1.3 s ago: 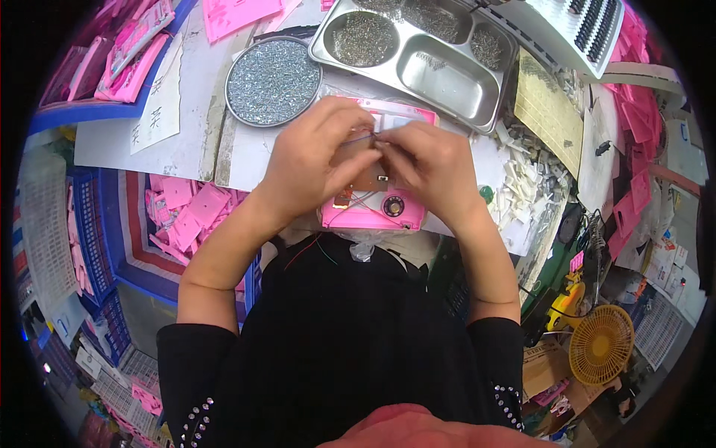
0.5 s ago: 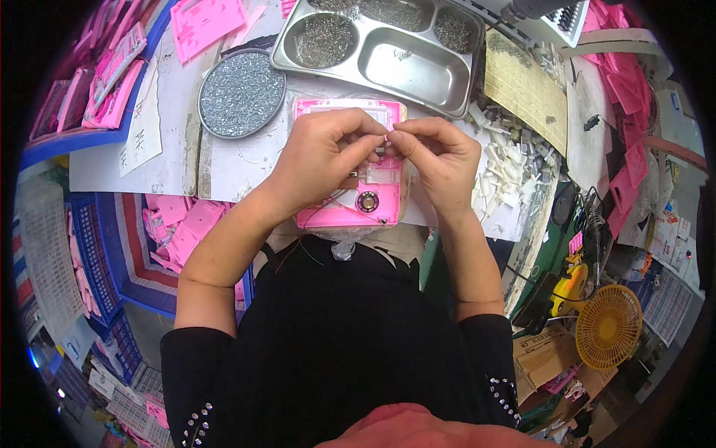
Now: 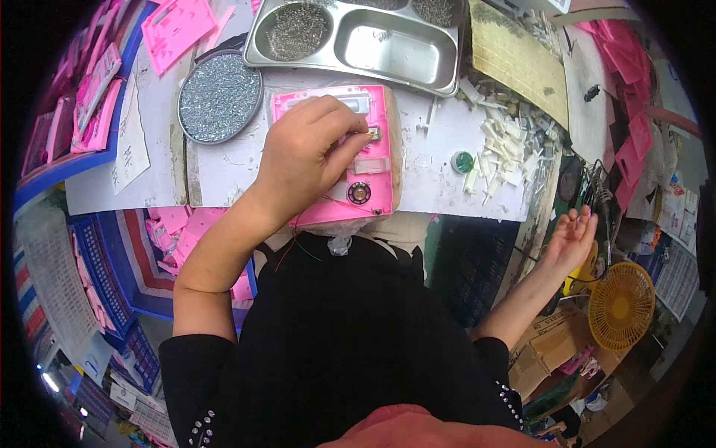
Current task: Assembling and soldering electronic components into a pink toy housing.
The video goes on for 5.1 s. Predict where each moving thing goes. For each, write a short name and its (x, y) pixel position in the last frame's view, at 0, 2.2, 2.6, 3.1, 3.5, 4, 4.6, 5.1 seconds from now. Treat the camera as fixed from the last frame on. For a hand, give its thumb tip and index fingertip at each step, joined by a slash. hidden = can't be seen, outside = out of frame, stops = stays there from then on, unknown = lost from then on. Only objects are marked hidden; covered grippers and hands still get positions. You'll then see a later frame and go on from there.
right hand: (594, 218)/(592, 210) (431, 197)/(447, 182) (433, 196)/(451, 180) (429, 187)/(446, 174) (421, 183)/(439, 170) (421, 184)/(438, 170) (422, 183)/(437, 170) (434, 184)/(452, 170)

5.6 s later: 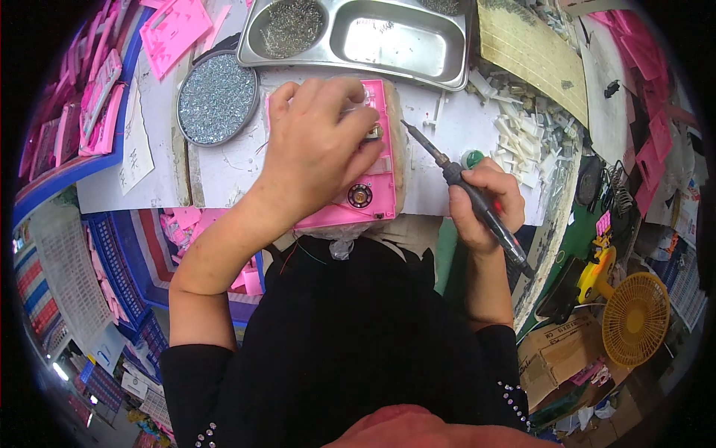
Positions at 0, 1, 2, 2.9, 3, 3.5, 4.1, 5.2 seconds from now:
black soldering iron: (468, 190) (379, 90) (433, 130) (415, 177) (415, 176) (425, 180) (416, 174) (414, 168)
left hand: (364, 142)/(362, 115) (328, 120)/(330, 115) (328, 128)/(316, 126) stops
right hand: (449, 187)/(469, 174) (344, 117)/(356, 54) (404, 141)/(427, 105) (397, 178)/(404, 156) (398, 178)/(403, 157) (405, 180)/(410, 163) (399, 173)/(406, 154) (399, 168)/(401, 151)

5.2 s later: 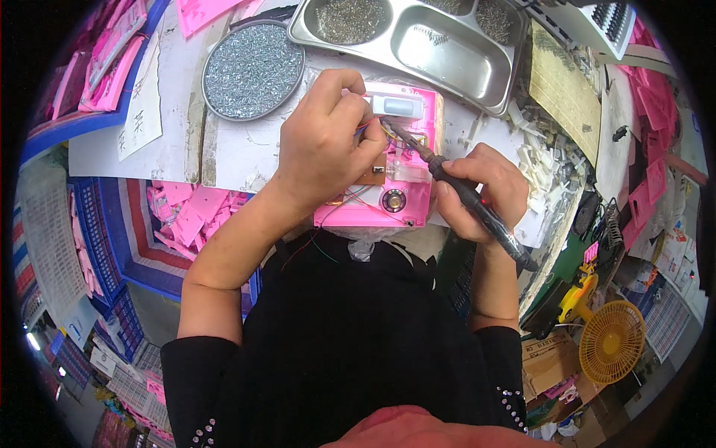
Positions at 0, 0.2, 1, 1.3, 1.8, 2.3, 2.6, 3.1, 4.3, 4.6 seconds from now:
black soldering iron: (456, 184) (465, 192) (486, 199) (509, 206) (505, 209) (444, 152) (491, 185) (480, 228) stops
left hand: (372, 122)/(361, 122) (370, 121)/(362, 119) (371, 126)/(363, 118) (409, 168)/(411, 158) (400, 177)/(404, 170) (398, 166)/(396, 159) (390, 179)/(392, 171) (381, 186)/(384, 177) stops
right hand: (440, 181)/(449, 166) (448, 189)/(460, 175) (474, 194)/(489, 182) (495, 200)/(514, 189) (491, 203)/(509, 192) (419, 167)/(437, 128) (463, 193)/(487, 164) (463, 227)/(464, 211) (470, 228)/(471, 212) (463, 228)/(464, 213)

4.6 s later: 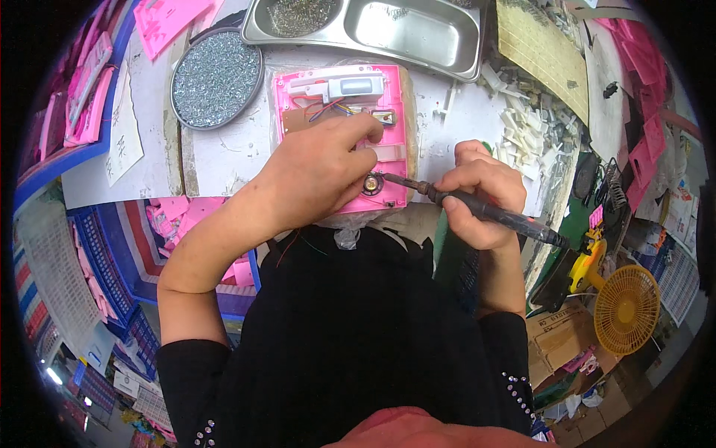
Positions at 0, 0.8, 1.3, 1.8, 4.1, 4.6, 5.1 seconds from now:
black soldering iron: (465, 202) (474, 203) (617, 248) hidden hidden hidden hidden
left hand: (362, 172)/(361, 164) (358, 175)/(363, 164) (353, 172)/(357, 163) (333, 166)/(343, 143) (367, 142)/(383, 119) (370, 142)/(393, 120) (367, 144)/(380, 124)
right hand: (447, 203)/(444, 186) (457, 202)/(457, 184) (625, 251)/(622, 254) (606, 216)/(601, 207) (395, 114)/(411, 105) (407, 139)/(407, 116) (403, 130)/(402, 107)

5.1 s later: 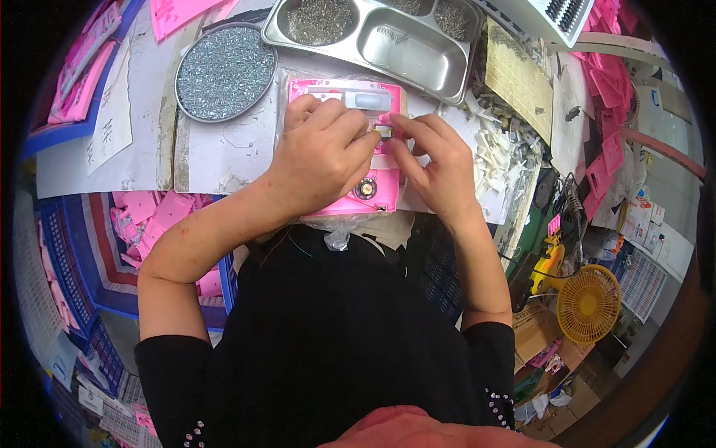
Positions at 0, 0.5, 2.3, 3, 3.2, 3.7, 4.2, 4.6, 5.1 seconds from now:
pink plastic back cover: hidden hidden (640, 203) (381, 27) (365, 56) (354, 132) (366, 135) (346, 142) (345, 145)
left hand: (362, 154)/(377, 137) (354, 157)/(361, 133) (334, 162)/(346, 147) (300, 51)/(317, 11) (321, 81)/(306, 35) (319, 151)/(303, 92) (331, 150)/(320, 96) (309, 159)/(295, 108) (294, 167)/(286, 136)
right hand: (395, 144)/(396, 124) (387, 158)/(387, 140) (653, 190)/(654, 193) (571, 27)/outside (425, 122)/(454, 62) (390, 173)/(407, 132) (400, 184)/(411, 143) (390, 184)/(397, 143) (381, 182)/(387, 131)

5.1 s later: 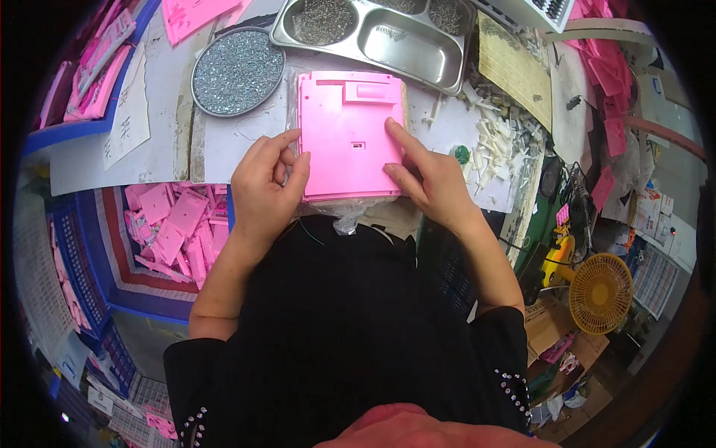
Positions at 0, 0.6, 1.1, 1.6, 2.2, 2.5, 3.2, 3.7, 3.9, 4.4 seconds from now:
left hand: (304, 157)/(296, 128) (312, 174)/(300, 136) (307, 179)/(294, 135) (306, 184)/(294, 141) (302, 181)/(288, 143) (302, 181)/(295, 142) (316, 205)/(291, 151) (317, 204)/(294, 153) stops
right hand: (387, 170)/(391, 121) (393, 178)/(399, 131) (393, 180)/(400, 133) (392, 180)/(397, 130) (383, 179)/(392, 132) (388, 172)/(389, 129) (331, 196)/(305, 172) (328, 194)/(311, 179) stops

